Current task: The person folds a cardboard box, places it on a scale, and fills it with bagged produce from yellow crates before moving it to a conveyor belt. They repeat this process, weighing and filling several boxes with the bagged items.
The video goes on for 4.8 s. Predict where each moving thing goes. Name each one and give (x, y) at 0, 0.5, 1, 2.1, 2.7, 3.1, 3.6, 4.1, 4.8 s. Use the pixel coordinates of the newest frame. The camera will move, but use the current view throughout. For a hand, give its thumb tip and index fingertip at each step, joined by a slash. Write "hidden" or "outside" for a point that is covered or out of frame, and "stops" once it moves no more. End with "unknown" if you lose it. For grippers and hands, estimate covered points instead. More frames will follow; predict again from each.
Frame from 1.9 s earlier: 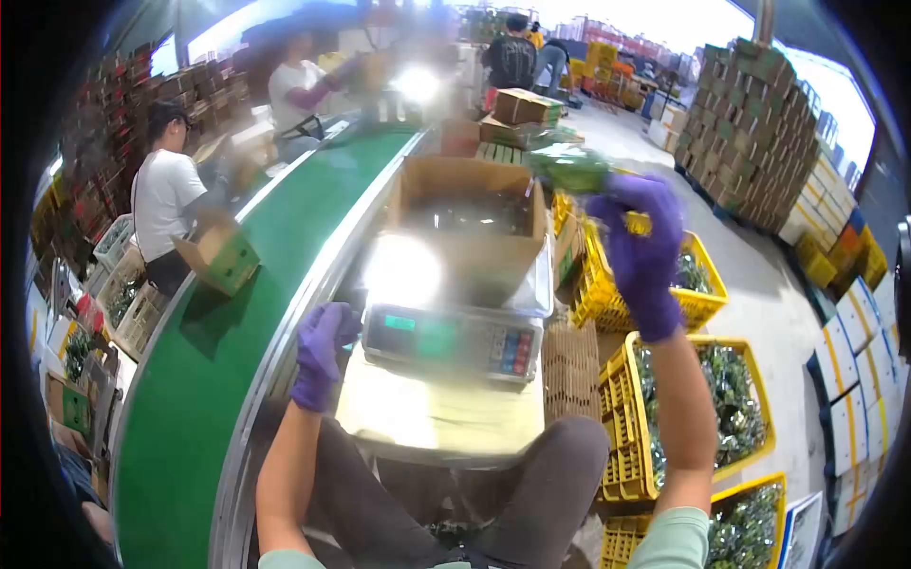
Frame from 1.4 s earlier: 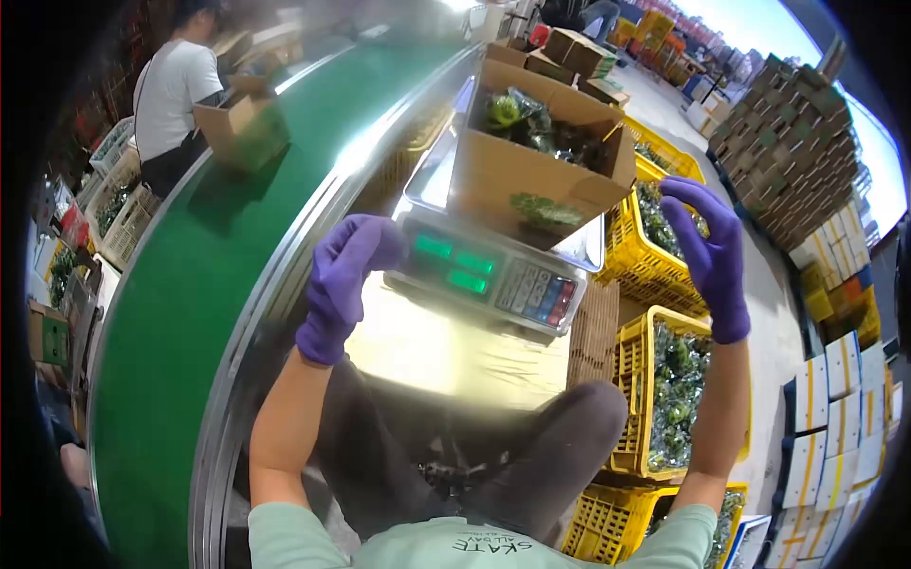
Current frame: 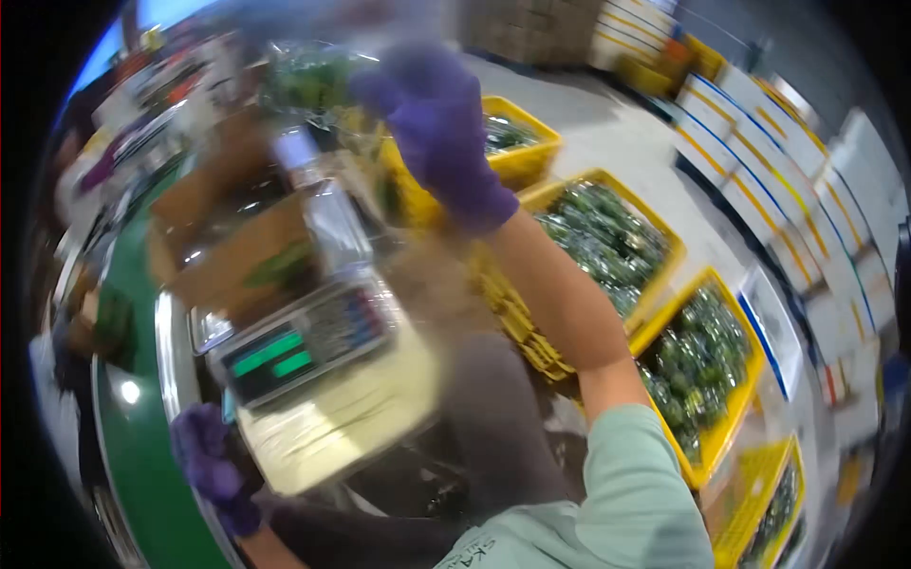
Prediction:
bagged green fruit: (310, 83) (672, 271) hidden hidden hidden hidden hidden hidden hidden
bagged green fruit: hidden hidden hidden hidden hidden (163, 321) (145, 401) (399, 406) (663, 290)
bagged green fruit: hidden hidden hidden hidden (717, 326) (694, 291) (244, 95) (213, 228) (213, 228)
left hand: (190, 421)/(200, 406) (156, 367)/(129, 343) (223, 194)/(224, 177) (178, 213)/(173, 186) (168, 238)/(163, 222) (112, 319)/(115, 304) (93, 388)/(104, 386) (375, 420)/(372, 404) (398, 458)/(387, 421)
right hand: (350, 82)/(375, 78) (684, 273)/(686, 277) (660, 314)/(663, 316) (672, 302)/(676, 304) (707, 335)/(728, 321) (702, 278)/(721, 269) (238, 150)/(225, 84) (409, 464)/(380, 377) (679, 287)/(673, 273)

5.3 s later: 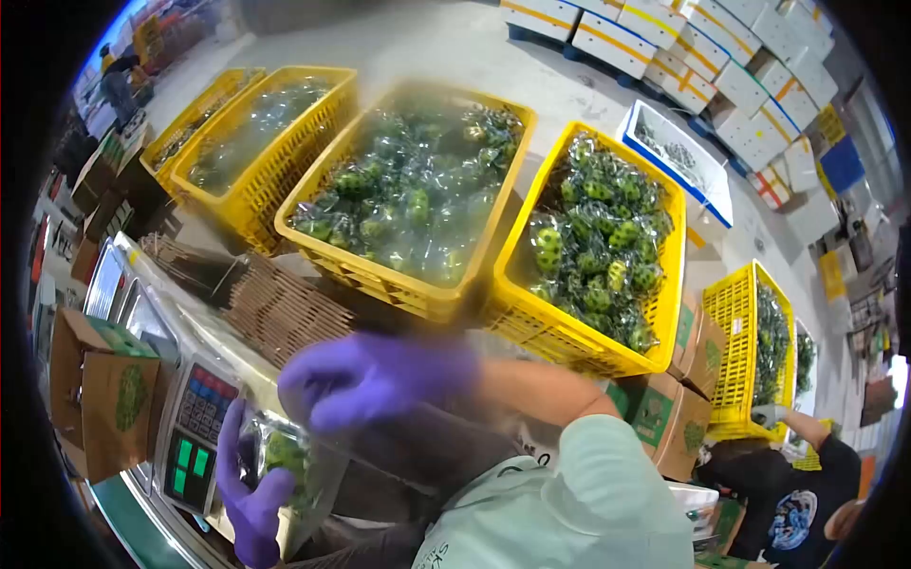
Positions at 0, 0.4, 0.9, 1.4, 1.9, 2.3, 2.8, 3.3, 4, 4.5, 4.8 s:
bagged green fruit: (280, 458) (274, 427) (317, 395) (300, 415) (324, 400) (329, 391) (344, 387) (348, 389) (333, 386) (330, 394) (314, 400)
bagged green fruit: hidden (592, 263) (604, 240) (622, 234) stops
bagged yellow-green fruit: (616, 273) (616, 273) (616, 273) (616, 273) (608, 214) (575, 212) (575, 212) (575, 212) (575, 212) (575, 212) hidden
bagged green fruit: hidden hidden hidden hidden hidden hidden hidden hidden (615, 309) (608, 216) (562, 214)
left hand: (287, 476)/(233, 398) (264, 435)/(231, 372) (316, 394)/(268, 329) (298, 420)/(252, 356) (328, 395)/(272, 336) (329, 391)/(280, 332) (343, 375)/(297, 317) (348, 382)/(294, 316) (332, 386)/(285, 326) (325, 388)/(275, 326) (305, 396)/(260, 337)
right hand: (320, 412)/(290, 371) (584, 252)/(600, 246) (631, 250)/(619, 241) (621, 276)/(650, 265) (620, 210)/(623, 220) (617, 291)/(636, 289) (590, 282)/(602, 281) (626, 269)/(626, 273) (618, 301)/(626, 302) (630, 207)/(631, 213) (615, 286)/(628, 283)

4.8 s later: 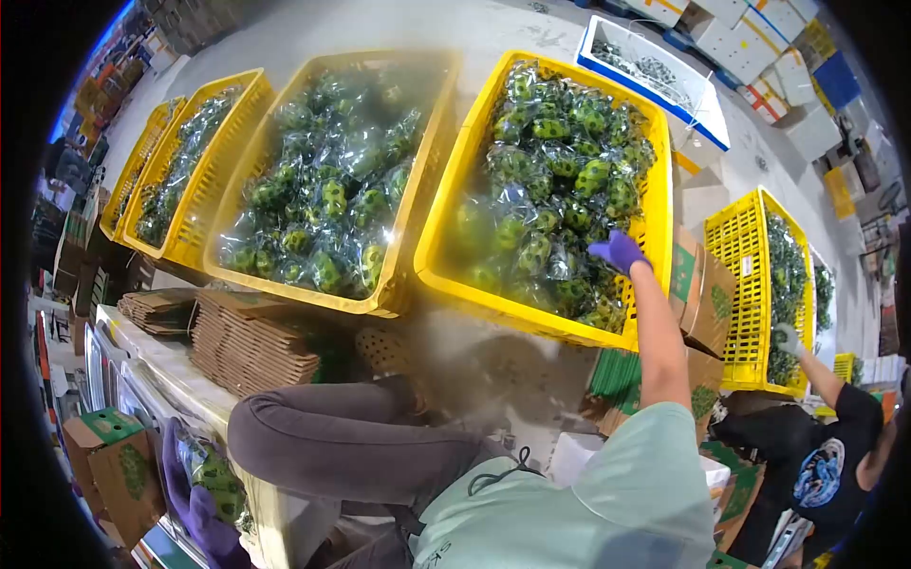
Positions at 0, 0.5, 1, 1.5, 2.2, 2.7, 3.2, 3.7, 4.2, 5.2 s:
cardboard box with green print: (114, 477) (114, 477) (114, 477) (114, 477) (114, 477) (114, 477) (111, 482) (183, 538) outside outside
bagged green fruit: (216, 481) (212, 481) (212, 552) outside (330, 219) hidden hidden hidden hidden hidden
bagged green fruit: (604, 265) (614, 245) (188, 281) (93, 487) (92, 469) (92, 469) (92, 469) (92, 469) hidden hidden
left hand: (192, 493)/(171, 426) (193, 498)/(170, 429) outside/(176, 510) outside/(190, 559) outside/(227, 553) outside/(198, 565) (120, 507)/(118, 498) (207, 548)/(206, 539) outside outside
right hand: (591, 242)/(609, 234) (613, 227)/(613, 227) (162, 281)/(155, 229) unknown

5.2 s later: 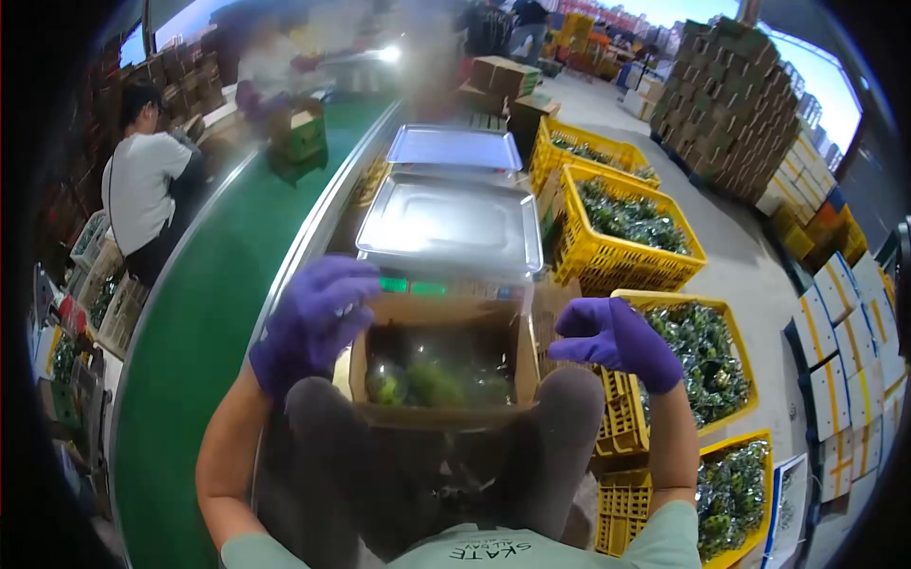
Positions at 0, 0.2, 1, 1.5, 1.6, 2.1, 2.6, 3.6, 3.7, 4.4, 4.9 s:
cardboard box with green print: (441, 363) (437, 371) (436, 360) (427, 364) (431, 363) (419, 354) (412, 371) (424, 375) (417, 368) (425, 369) (428, 366)
bagged green fruit: hidden hidden hidden hidden hidden hidden hidden (429, 372) (433, 352) (401, 306) (405, 343)
left hand: (387, 328)/(389, 298) (443, 366)/(442, 293) (448, 412)/(456, 332) (458, 417)/(437, 323) (446, 398)/(433, 329) (399, 405)/(398, 373) (366, 393)/(355, 375) stops
right hand: (543, 353)/(549, 341) (467, 394)/(480, 371) (465, 375)/(472, 351) (438, 371)/(446, 302) (433, 319)/(440, 261) (457, 336)/(450, 316) (439, 397)/(429, 356) (420, 381)/(431, 361) (431, 354)/(445, 337) (431, 323)/(415, 304) (429, 364)/(422, 341)

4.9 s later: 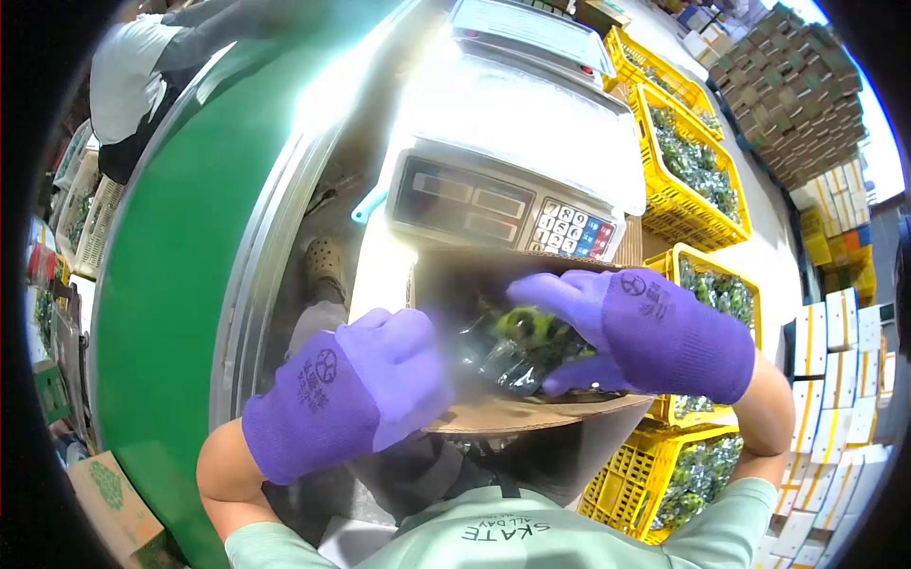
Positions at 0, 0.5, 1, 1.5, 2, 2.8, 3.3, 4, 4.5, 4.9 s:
cardboard box with green print: (515, 341) (515, 324) (515, 333) (520, 333) (535, 319) (535, 319) (535, 319) (535, 319) (546, 342) (541, 352)
bagged green fruit: (520, 339) (494, 342) (518, 347) (518, 347) hidden hidden hidden hidden hidden hidden
bagged green fruit: hidden hidden hidden (569, 337) (621, 346) (627, 323) (588, 363) (624, 351) hidden hidden
left hand: (439, 402)/(413, 386) (443, 387)/(417, 376) (441, 398)/(414, 389) (445, 391)/(421, 384) (490, 381)/(491, 361) (512, 349)/(525, 335) (518, 387)/(550, 372) (544, 391)/(563, 347) (561, 364)/(590, 278) (534, 407)/(551, 312)
right hand: (546, 370)/(538, 330) (527, 350)/(541, 320) (570, 330)/(582, 307) (563, 339)/(573, 308) (607, 352)/(639, 306) (615, 341)/(631, 298) (570, 322)/(567, 319) (670, 347)/(676, 334) (597, 401)/(601, 359) (595, 348)/(604, 279)

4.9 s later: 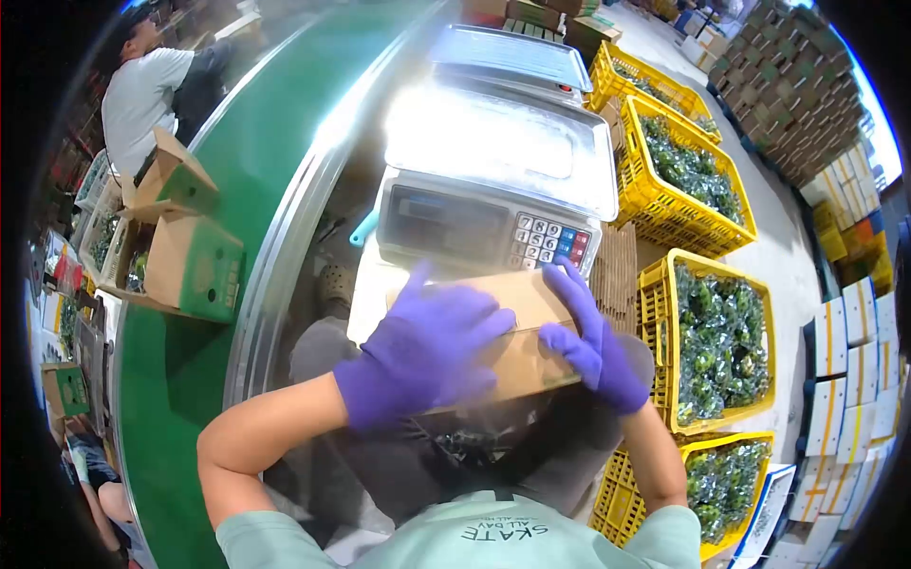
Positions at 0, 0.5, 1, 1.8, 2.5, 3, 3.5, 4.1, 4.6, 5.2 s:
cardboard box with green print: (491, 341) (469, 379) (249, 298) (195, 149) (195, 149) (195, 149) (195, 149) (195, 149) (195, 149) hidden
cardboard box with green print: hidden hidden hidden (622, 292) (741, 236) (631, 366) (595, 395) (569, 378) (596, 377) (652, 199)
left hand: (489, 394)/(499, 306) (463, 360)/(468, 273) unknown
right hand: (548, 340)/(560, 278) (559, 410)/(531, 382) (412, 302)/(372, 296) (644, 265)/(657, 261) (773, 333)/(769, 313) (700, 312)/(743, 259) (701, 389)/(740, 270) (605, 467)/(614, 414) (622, 385)/(656, 336) (774, 321)/(781, 317)

